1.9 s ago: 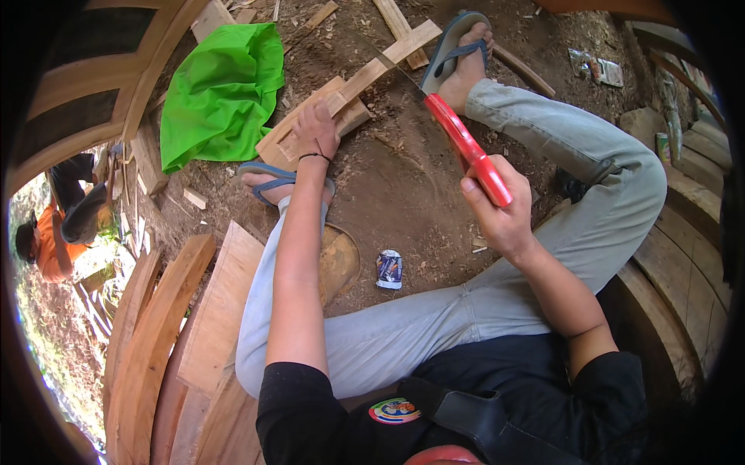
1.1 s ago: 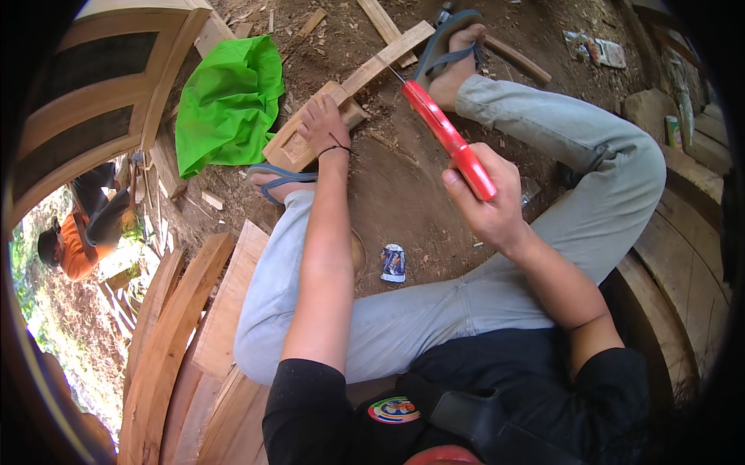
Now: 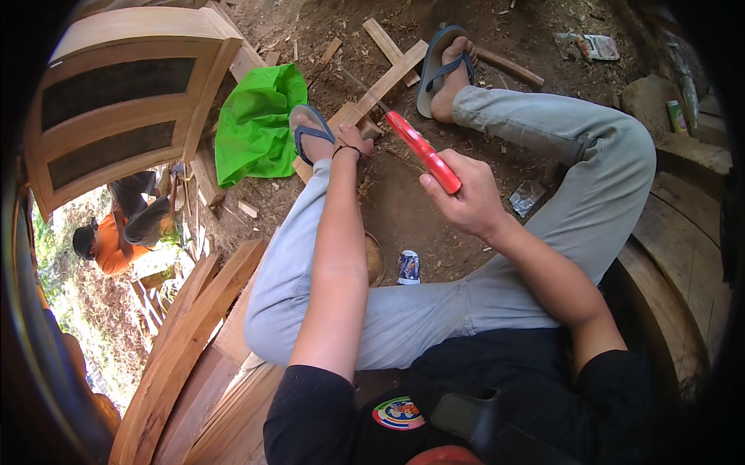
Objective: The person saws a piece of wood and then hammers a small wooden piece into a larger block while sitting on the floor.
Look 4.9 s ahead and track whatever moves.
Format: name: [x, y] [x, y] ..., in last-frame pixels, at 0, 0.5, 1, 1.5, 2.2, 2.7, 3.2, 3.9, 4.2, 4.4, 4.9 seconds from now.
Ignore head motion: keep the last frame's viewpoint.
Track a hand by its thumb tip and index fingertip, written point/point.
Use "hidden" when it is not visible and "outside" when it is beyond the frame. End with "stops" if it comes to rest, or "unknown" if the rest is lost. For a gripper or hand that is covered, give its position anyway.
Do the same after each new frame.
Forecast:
red-handled hand saw: [393, 119] [369, 140] [365, 139] [383, 159] [394, 144] [394, 157] [384, 170] [406, 138] [355, 100] [360, 117] [385, 142]
long wooden strip: [390, 78] [372, 90] stops
left hand: [370, 143]/[349, 126] [362, 123]/[342, 103] [361, 123]/[349, 115] [359, 121]/[352, 115] [359, 117]/[358, 117] [360, 118]/[352, 108] stops
right hand: [425, 180]/[435, 173] [397, 193]/[404, 183] [391, 186]/[400, 183] [407, 216]/[418, 216] [421, 196]/[429, 196] [424, 211]/[434, 214] [403, 229]/[416, 230] [426, 208]/[433, 193] [376, 133]/[388, 136] [383, 152]/[396, 154] [411, 193]/[422, 192]

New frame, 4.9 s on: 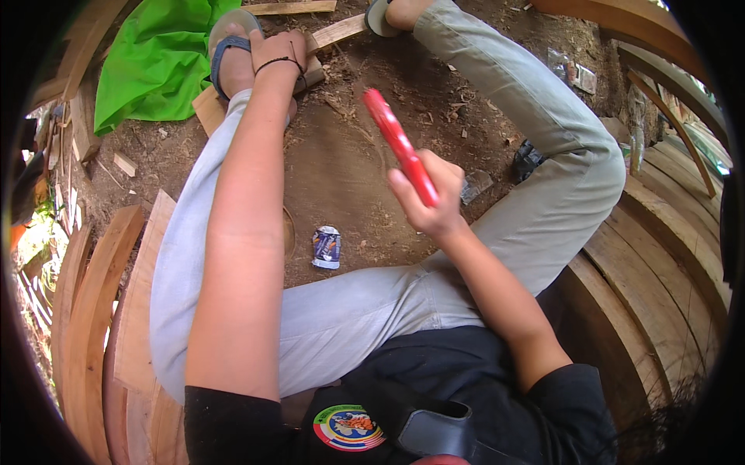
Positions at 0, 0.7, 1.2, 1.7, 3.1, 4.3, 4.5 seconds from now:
red-handled hand saw: [370, 95] [388, 15] [401, 63] [375, 80] [358, 74] [413, 151] [382, 114]
right hand: [393, 172]/[406, 173] [455, 46]/[457, 42] [434, 146]/[443, 154] [398, 163]/[420, 172] [387, 171]/[407, 176] [412, 204]/[417, 202] [390, 168]/[396, 167]

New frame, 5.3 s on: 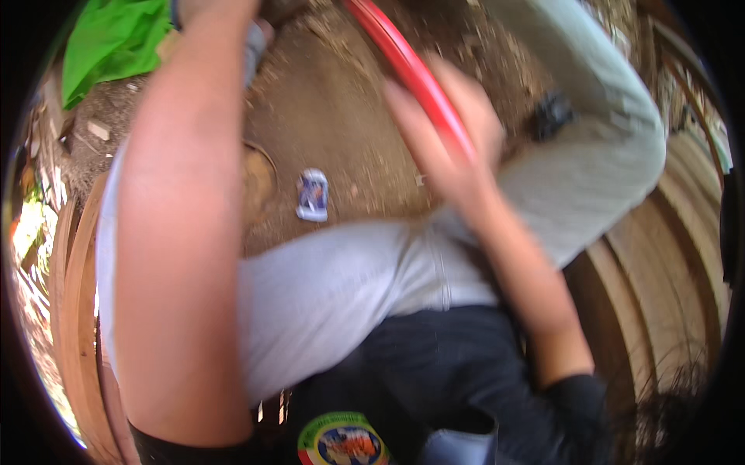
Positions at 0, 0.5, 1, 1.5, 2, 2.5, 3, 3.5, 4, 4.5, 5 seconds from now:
red-handled hand saw: [375, 23] [438, 99] [381, 28] [397, 5] [444, 91] [389, 35] [404, 32] [365, 12] [421, 74] [391, 20] [421, 32]
right hand: [442, 198]/[450, 184] [447, 171]/[452, 162] [405, 124]/[412, 116] [388, 53]/[392, 55] [451, 148]/[450, 136] [409, 122]/[419, 125] [377, 55]/[390, 63] [369, 60]/[390, 74] [425, 146]/[443, 157] [431, 138]/[440, 140] [468, 85]/[461, 94]

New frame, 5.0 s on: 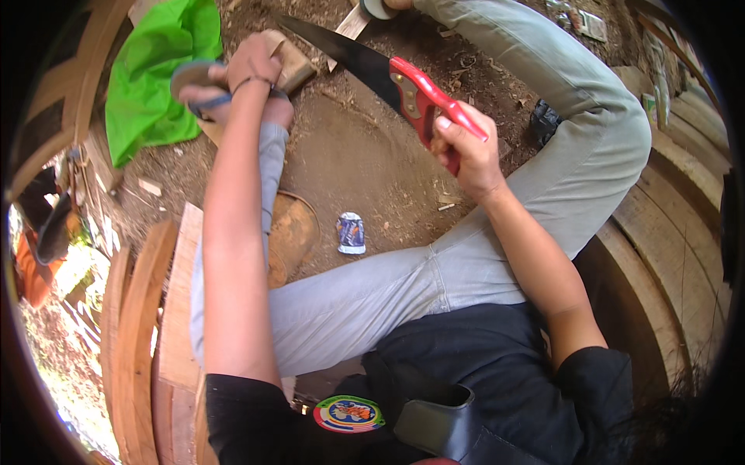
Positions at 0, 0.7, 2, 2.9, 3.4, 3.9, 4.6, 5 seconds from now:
red-handled hand saw: [398, 86] [427, 194] [447, 205] stops
short wooden piece: hidden [258, 216] [361, 234] [391, 246] [356, 232] [324, 207] [324, 208] [333, 202]
short wooden piece: hidden [266, 212] [412, 219] [386, 207] [384, 198] [397, 194] [398, 198] [377, 199]
left hand: [280, 53]/[261, 41] [226, 236]/[230, 151] [403, 253]/[341, 165] [371, 230]/[347, 157] [341, 221]/[324, 160] [347, 191]/[325, 134] [351, 196]/[343, 143] [369, 203]/[329, 147]
right hand: [440, 123]/[440, 130] [474, 313]/[492, 272] [451, 224]/[393, 199] [406, 202]/[380, 174] [409, 200]/[375, 167] [393, 190]/[361, 170] [390, 196]/[363, 171] [389, 216]/[367, 174]

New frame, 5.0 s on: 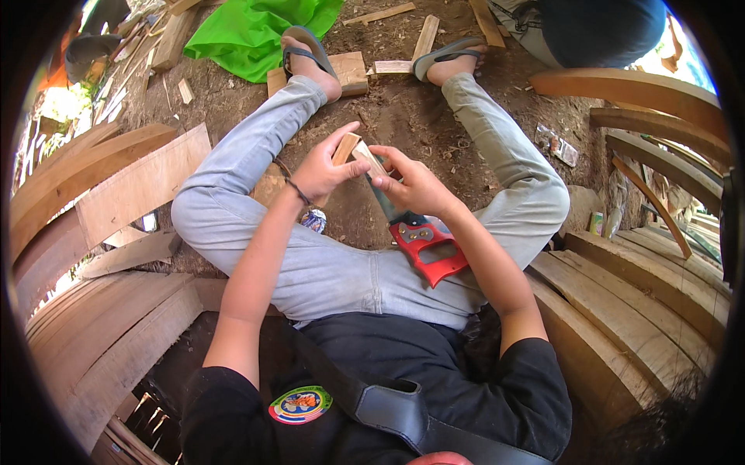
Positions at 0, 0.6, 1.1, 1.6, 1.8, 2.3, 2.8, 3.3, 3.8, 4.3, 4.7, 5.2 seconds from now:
red-handled hand saw: [404, 221] [408, 215] [672, 205] [530, 127] [522, 118] stops
short wooden piece: [338, 160] [310, 163] [97, 273] [244, 142] [324, 144] [342, 112] [349, 85] [331, 79] stops
short wooden piece: [372, 165] [359, 175] [61, 251] [306, 105] [354, 142] [354, 149] stops
left hand: [366, 165]/[359, 126] [335, 181]/[318, 128] [62, 298]/[55, 258] [264, 111]/[255, 86] [345, 136]/[334, 123] [351, 119]/[333, 94] [344, 101]/[355, 67] [241, 123]/[239, 115] [251, 194]/[245, 199] [278, 154]/[276, 149] [268, 159]/[267, 156] [268, 155]/[263, 152]
right hand: [375, 178]/[372, 152] [417, 286]/[419, 248] [679, 288]/[679, 235] [551, 162]/[569, 164] [494, 137]/[509, 126] [494, 136]/[505, 134] [498, 141]/[509, 137] [495, 145]/[505, 146] [483, 150]/[493, 155] [483, 151]/[492, 160] [470, 145]/[479, 155] [477, 144]/[486, 155]

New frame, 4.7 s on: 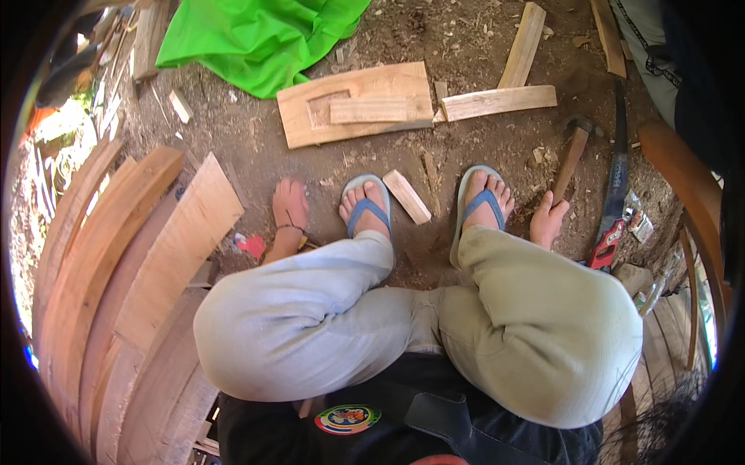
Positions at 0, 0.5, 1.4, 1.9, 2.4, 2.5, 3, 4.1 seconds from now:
wooden-handled hammer: [570, 162] [576, 168] [574, 163] [574, 167] [572, 160] [573, 160] [535, 116] [477, 128]
small metal nail: hidden [303, 193] [303, 191] [290, 180] [317, 110] [344, 101] [397, 102] [399, 104]
left hand: [300, 189]/[298, 185] [300, 186]/[292, 181] [302, 189]/[296, 183] [286, 182]/[283, 182] [324, 104]/[326, 83] [354, 103]/[355, 89] [400, 103]/[398, 94] [400, 109]/[399, 104]
right hand: [549, 192]/[554, 201] [557, 194]/[562, 203] [555, 191]/[561, 204] [551, 189]/[557, 199] [554, 191]/[556, 203] [555, 193]/[553, 203] [523, 184]/[514, 178] [495, 195]/[496, 171]

